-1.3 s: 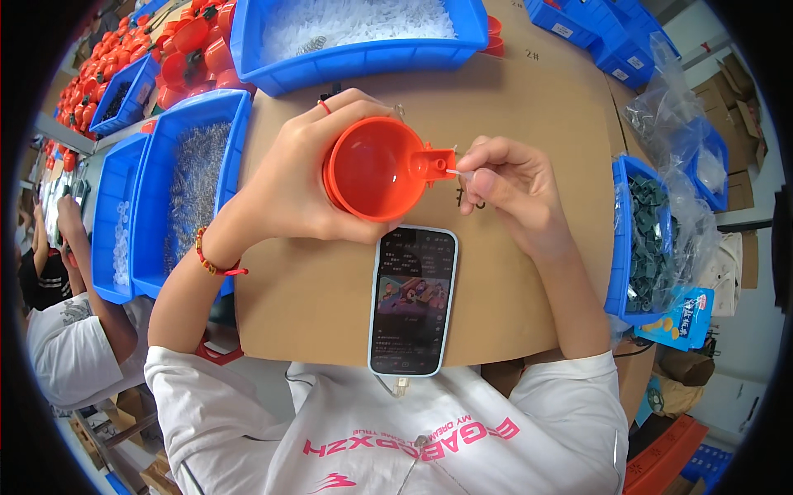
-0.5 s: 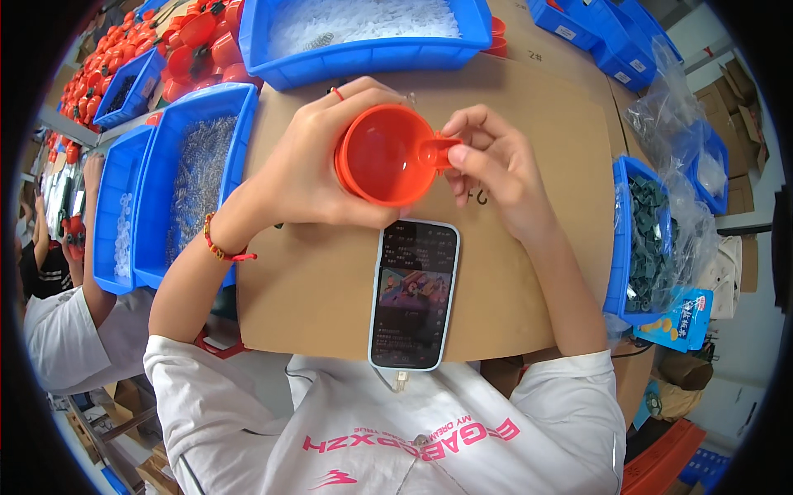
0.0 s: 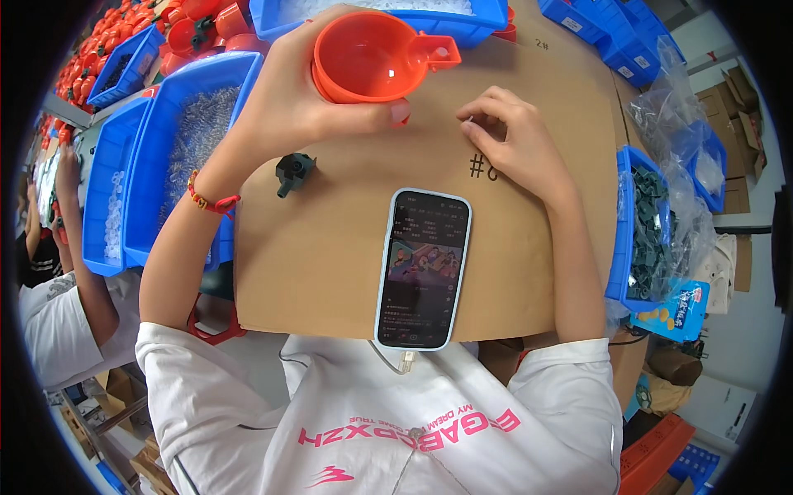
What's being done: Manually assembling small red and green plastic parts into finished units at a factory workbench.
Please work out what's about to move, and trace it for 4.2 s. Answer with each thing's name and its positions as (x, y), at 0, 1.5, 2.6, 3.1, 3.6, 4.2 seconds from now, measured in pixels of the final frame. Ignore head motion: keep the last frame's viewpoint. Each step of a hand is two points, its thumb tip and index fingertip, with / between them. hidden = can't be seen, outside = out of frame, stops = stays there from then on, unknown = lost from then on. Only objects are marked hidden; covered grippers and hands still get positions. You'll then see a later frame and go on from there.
stacked pair of red plastic cups: (370, 59) (394, 94) (403, 105) (396, 102) stops
small white plastic pin: (441, 52) (471, 91) (482, 104) (480, 100) (480, 94) (485, 92)
left hand: (393, 117)/(390, 40) (428, 155)/(417, 71) (433, 170)/(428, 81) (428, 168)/(424, 76) (430, 163)/(425, 69) (432, 165)/(426, 69)
right hand: (467, 123)/(465, 114) (465, 148)/(448, 143) (459, 158)/(442, 153) (464, 151)/(447, 145) (448, 167)/(436, 160) (455, 164)/(440, 155)

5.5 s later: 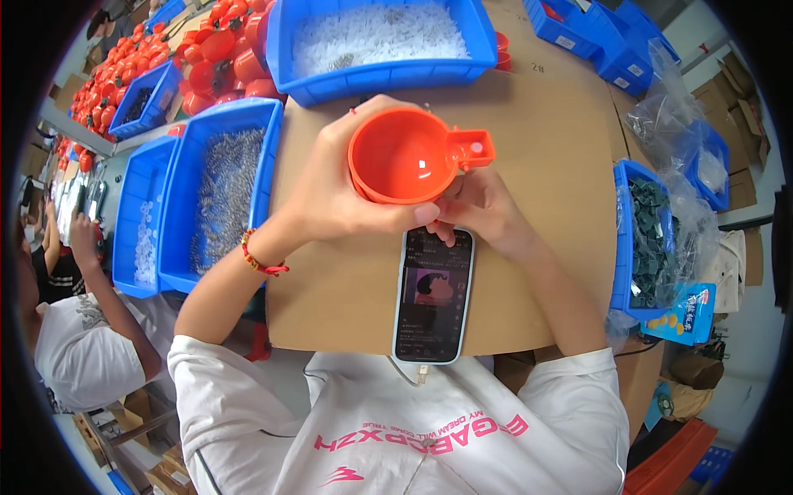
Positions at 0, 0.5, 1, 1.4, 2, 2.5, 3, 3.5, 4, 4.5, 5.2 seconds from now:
stacked pair of red plastic cups: (403, 157) (375, 134) (384, 143) (350, 118) (342, 109) (339, 103) (314, 78) (216, 53) (276, 53) (316, 77) (295, 69)
small white plastic pin: (476, 147) (445, 117) (454, 141) (424, 102) (406, 90) (403, 78) (370, 46) (344, 29) (322, 16) (375, 39) (351, 25)
left hand: (431, 212)/(426, 129) (404, 176)/(404, 115) (403, 191)/(408, 128) (373, 164)/(381, 92) (373, 150)/(362, 81) (372, 146)/(359, 77) (341, 99)/(328, 50) (248, 39)/(234, 30) (303, 57)/(287, 38) (359, 98)/(334, 49) (338, 77)/(294, 39)
right hand: (433, 207)/(415, 154) (450, 147)/(439, 135) (373, 24)/(370, 25) (374, 71)/(354, 71) (432, 74)/(410, 61) (418, 61)/(407, 52) (396, 22)/(377, 9) (308, 32)/(307, 21) (320, 17)/(328, 9) (389, 32)/(386, 28) (372, 95)/(353, 81)

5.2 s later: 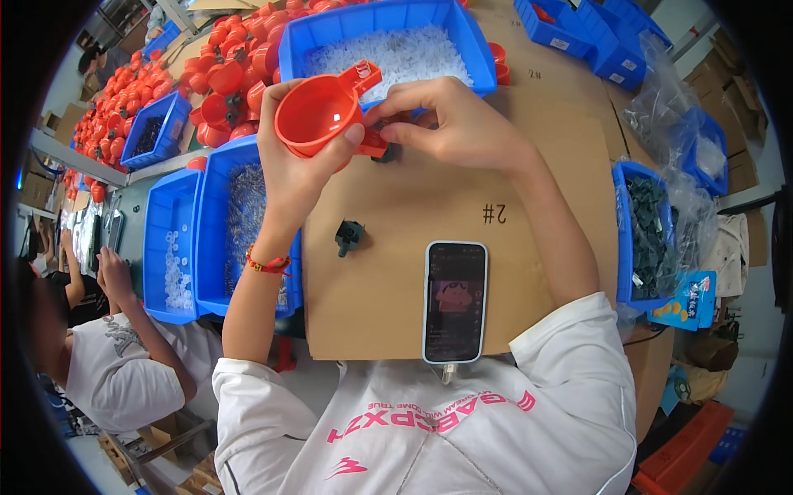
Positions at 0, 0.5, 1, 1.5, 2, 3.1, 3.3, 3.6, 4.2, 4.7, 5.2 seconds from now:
stacked pair of red plastic cups: (318, 116) (288, 107) (287, 107) (291, 106) (374, 145) (426, 216) (426, 214) (426, 216) (419, 197) (368, 154) (304, 109)
dark green plastic valve housing: (385, 153) (385, 153) (378, 145) (361, 154) (474, 178) (490, 216) (486, 211) (486, 219) (485, 226) (434, 148) (365, 73)
small white plastic pin: (364, 72) (328, 59) (327, 56) (332, 58) (432, 124) hidden hidden hidden hidden hidden hidden
left hand: (360, 124)/(312, 86) (326, 101)/(282, 77) (318, 98)/(281, 74) (325, 100)/(285, 75) (413, 177)/(378, 114) (441, 263)/(436, 189) (440, 262)/(435, 188) (443, 259)/(440, 189) (443, 241)/(436, 178) (369, 146)/(385, 131) (311, 94)/(308, 82)
right hand: (389, 135)/(370, 121) (382, 111)/(366, 98) (371, 158)/(388, 131) (371, 169)/(361, 151) (476, 184)/(472, 156) (473, 241)/(486, 196) (472, 234)/(480, 194) (471, 244)/(473, 205) (457, 234)/(456, 199) (433, 170)/(423, 129) (353, 242)/(338, 240)

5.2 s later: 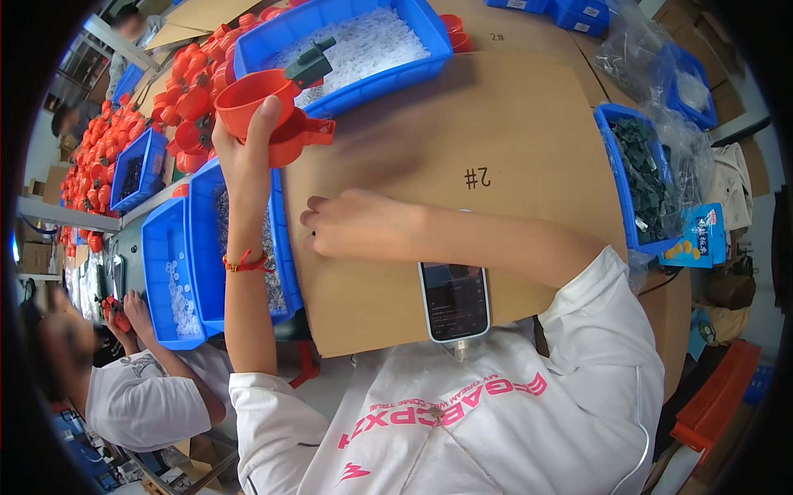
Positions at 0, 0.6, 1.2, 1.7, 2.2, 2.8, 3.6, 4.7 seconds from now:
stacked pair of red plastic cups: (263, 115) (437, 129) (455, 157) (479, 182) (481, 189) (465, 163) (456, 149) (157, 34)
dark green plastic valve housing: (310, 66) (499, 117) (520, 160) (539, 193) (542, 199) (533, 173) (521, 151) (154, 10)
dark green plastic valve housing: (330, 228) (330, 228) (525, 194) (508, 243) (514, 246) (493, 228) (486, 222) hidden
left hand: (265, 98)/(263, 88) (469, 146)/(447, 100) (482, 188)/(468, 131) (509, 231)/(484, 164) (511, 241)/(490, 159) (504, 202)/(481, 141) (495, 164)/(472, 135) (186, 14)/(139, 31)
right hand: (341, 235)/(326, 236) (525, 190)/(540, 196) (521, 207)/(526, 181) (501, 255)/(514, 223) (496, 247)/(510, 213) (473, 231)/(486, 196) (466, 216)/(468, 188) (543, 195)/(541, 175)

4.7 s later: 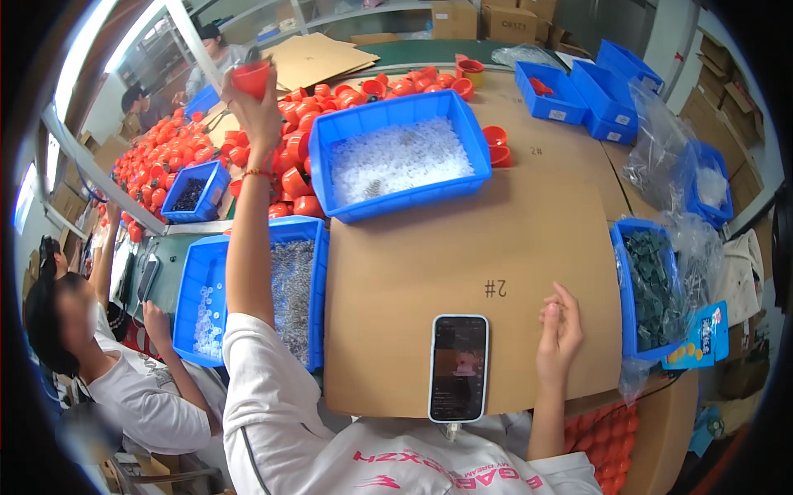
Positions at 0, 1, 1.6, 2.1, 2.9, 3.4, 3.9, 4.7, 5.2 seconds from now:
tangled clump of metal springs: (378, 189) (378, 189) (378, 189) (377, 173) (374, 146) (390, 137) (398, 135) (394, 138) (402, 135)
left hand: (279, 74)/(236, 69) (382, 154)/(372, 137) (376, 162)/(373, 151) (373, 179)/(371, 169) (374, 139)/(372, 137) (386, 132)/(386, 132) (396, 134)/(395, 130) (398, 138)/(393, 136) (393, 134)/(387, 156)
right hand: (553, 306)/(554, 288) (548, 307)/(540, 299) (544, 310)/(536, 303) (542, 312)/(534, 305) (466, 201)/(456, 188) (398, 127)/(397, 135) (409, 119)/(403, 121) (395, 124)/(400, 141) (418, 107)/(414, 119)

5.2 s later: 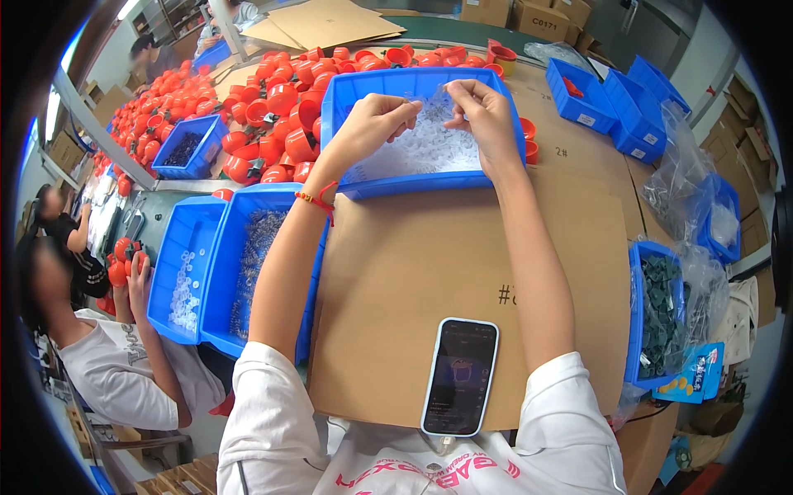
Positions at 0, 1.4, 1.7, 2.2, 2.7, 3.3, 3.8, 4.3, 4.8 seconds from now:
tangled clump of metal springs: (435, 106) hidden hidden (435, 129) (426, 108) (422, 115) (428, 108) hidden hidden
left hand: (417, 106)/(406, 129) (409, 118)/(397, 112) (411, 124)/(408, 121) (431, 127)/(415, 127) (417, 95)/(405, 118) (417, 95)/(400, 131) (422, 94)/(408, 125) (401, 99)/(393, 99) (391, 94)/(396, 88)
right hand: (451, 80)/(443, 93) (438, 127)/(439, 120) (419, 151)/(430, 144) (431, 127)/(435, 128) (432, 100)/(427, 95) (428, 121)/(428, 118) (428, 94)/(433, 117) (472, 140)/(476, 131) (443, 167)/(441, 161)

